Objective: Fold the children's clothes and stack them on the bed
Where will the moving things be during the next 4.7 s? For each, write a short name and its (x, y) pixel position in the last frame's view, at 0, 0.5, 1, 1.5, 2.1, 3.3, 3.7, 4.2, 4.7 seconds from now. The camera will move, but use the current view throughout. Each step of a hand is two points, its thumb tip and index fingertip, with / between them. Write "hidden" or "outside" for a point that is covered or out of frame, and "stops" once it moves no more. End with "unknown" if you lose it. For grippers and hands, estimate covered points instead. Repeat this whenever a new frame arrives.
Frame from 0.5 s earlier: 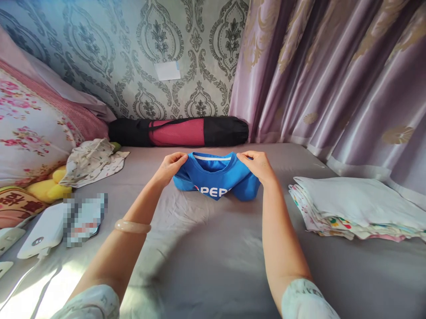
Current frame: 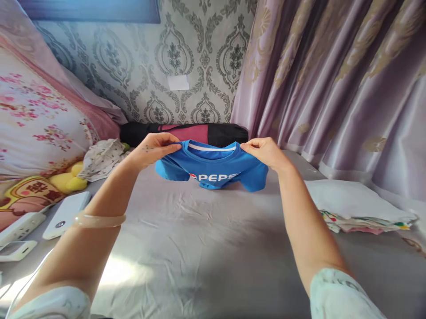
blue Pepsi children's T-shirt: (212, 173) (207, 186) (209, 198) (209, 147) (209, 148) (212, 156) (209, 179) (213, 205) (212, 208)
left hand: (183, 147)/(182, 145) (168, 110)/(168, 110) (183, 144)/(179, 146) (175, 110)/(176, 110) (181, 102)/(181, 99) (148, 92)/(150, 84) (159, 97)/(159, 96) (192, 158)/(193, 160) (194, 160)/(195, 161)
right hand: (240, 144)/(241, 151) (257, 115)/(259, 119) (244, 145)/(242, 149) (255, 109)/(252, 111) (254, 107)/(252, 112) (284, 98)/(278, 95) (261, 99)/(259, 103) (237, 160)/(235, 161) (233, 163)/(232, 164)

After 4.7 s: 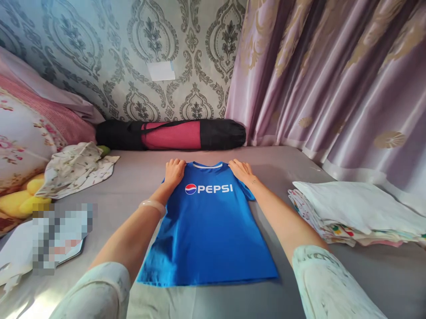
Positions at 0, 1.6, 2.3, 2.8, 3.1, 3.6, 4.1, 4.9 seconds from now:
blue Pepsi children's T-shirt: (208, 220) (205, 211) stops
right hand: (230, 166)/(229, 167) (240, 162)/(240, 171) (247, 168)/(250, 174) (251, 173)/(248, 173) (250, 170)/(251, 169) (257, 174)/(256, 172) (217, 174)/(218, 166) (223, 214)/(223, 197)

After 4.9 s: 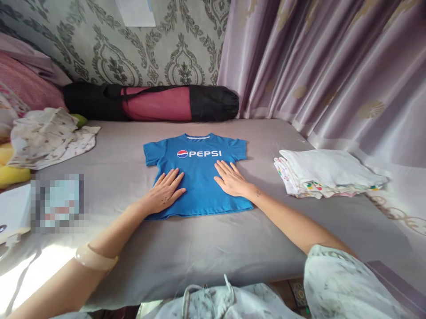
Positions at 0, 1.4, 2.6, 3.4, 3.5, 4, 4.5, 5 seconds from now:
left hand: (183, 190)/(184, 174) (150, 209)/(150, 198) unknown
right hand: (215, 179)/(215, 166) (244, 199)/(239, 192) (245, 202)/(244, 208) (215, 177)/(218, 165) (218, 183)/(220, 169) (235, 206)/(228, 193) (202, 189)/(200, 174) (212, 166)/(214, 156)

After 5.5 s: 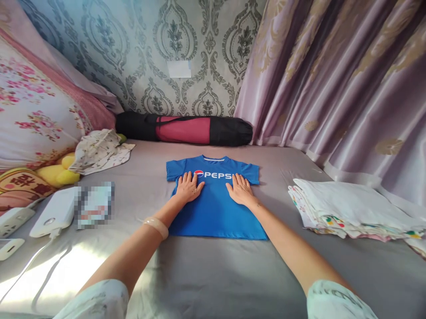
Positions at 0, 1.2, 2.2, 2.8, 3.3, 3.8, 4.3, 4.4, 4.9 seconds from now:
left hand: (203, 182)/(196, 174) (207, 166)/(201, 164) (208, 165)/(209, 160) (210, 165)/(208, 160) (234, 169)/(235, 168) (259, 175)/(255, 173) (256, 170)/(256, 170) (253, 166)/(252, 167) (232, 159)/(230, 159)
right hand: (228, 184)/(234, 176) (222, 164)/(226, 163) (211, 165)/(212, 160) (249, 172)/(250, 166) (259, 204)/(260, 213) (258, 227)/(264, 236) (258, 227)/(262, 235) (256, 226)/(261, 234) (242, 222)/(244, 227)

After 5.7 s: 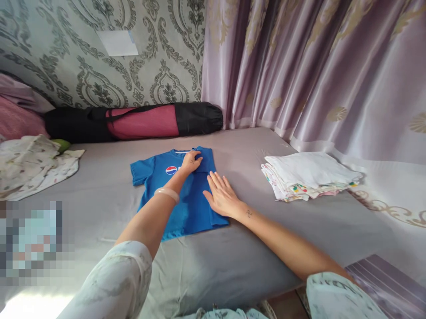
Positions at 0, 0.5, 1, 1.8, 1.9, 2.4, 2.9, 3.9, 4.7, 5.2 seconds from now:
left hand: (200, 158)/(201, 153) (196, 161)/(198, 151) (197, 161)/(197, 151) (190, 159)/(190, 149) (189, 159)/(190, 149) (190, 158)/(193, 152) (190, 161)/(194, 153) (190, 162)/(195, 153) (191, 157)/(191, 153) (193, 155)/(189, 154)
right hand: (205, 191)/(208, 178) (200, 197)/(206, 180) (204, 162)/(205, 156) (198, 160)/(201, 151) (196, 164)/(199, 155) (200, 166)/(202, 158) (201, 175)/(205, 165) (197, 202)/(196, 189) (214, 171)/(213, 175) (209, 158)/(207, 154)

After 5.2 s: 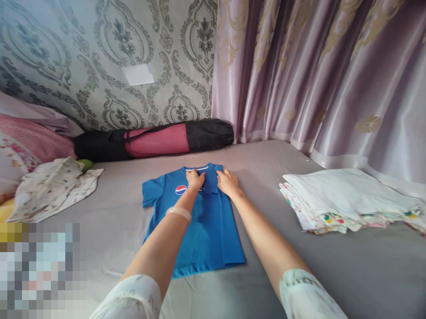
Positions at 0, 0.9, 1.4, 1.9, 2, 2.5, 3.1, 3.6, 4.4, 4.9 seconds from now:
left hand: (204, 173)/(199, 172) (209, 174)/(210, 171) (216, 182)/(218, 176) (209, 189)/(209, 182) (209, 190)/(209, 183) (196, 190)/(203, 183) (195, 191)/(201, 183) (195, 191)/(200, 185) (168, 228)/(168, 220) (141, 238)/(142, 235)
right hand: (219, 176)/(217, 172) (220, 176)/(218, 170) (224, 172)/(221, 168) (210, 176)/(213, 169) (210, 178)/(214, 170) (209, 175)/(214, 167) (206, 174)/(214, 168) (201, 175)/(207, 168) (173, 182)/(178, 173) (173, 179)/(178, 171)

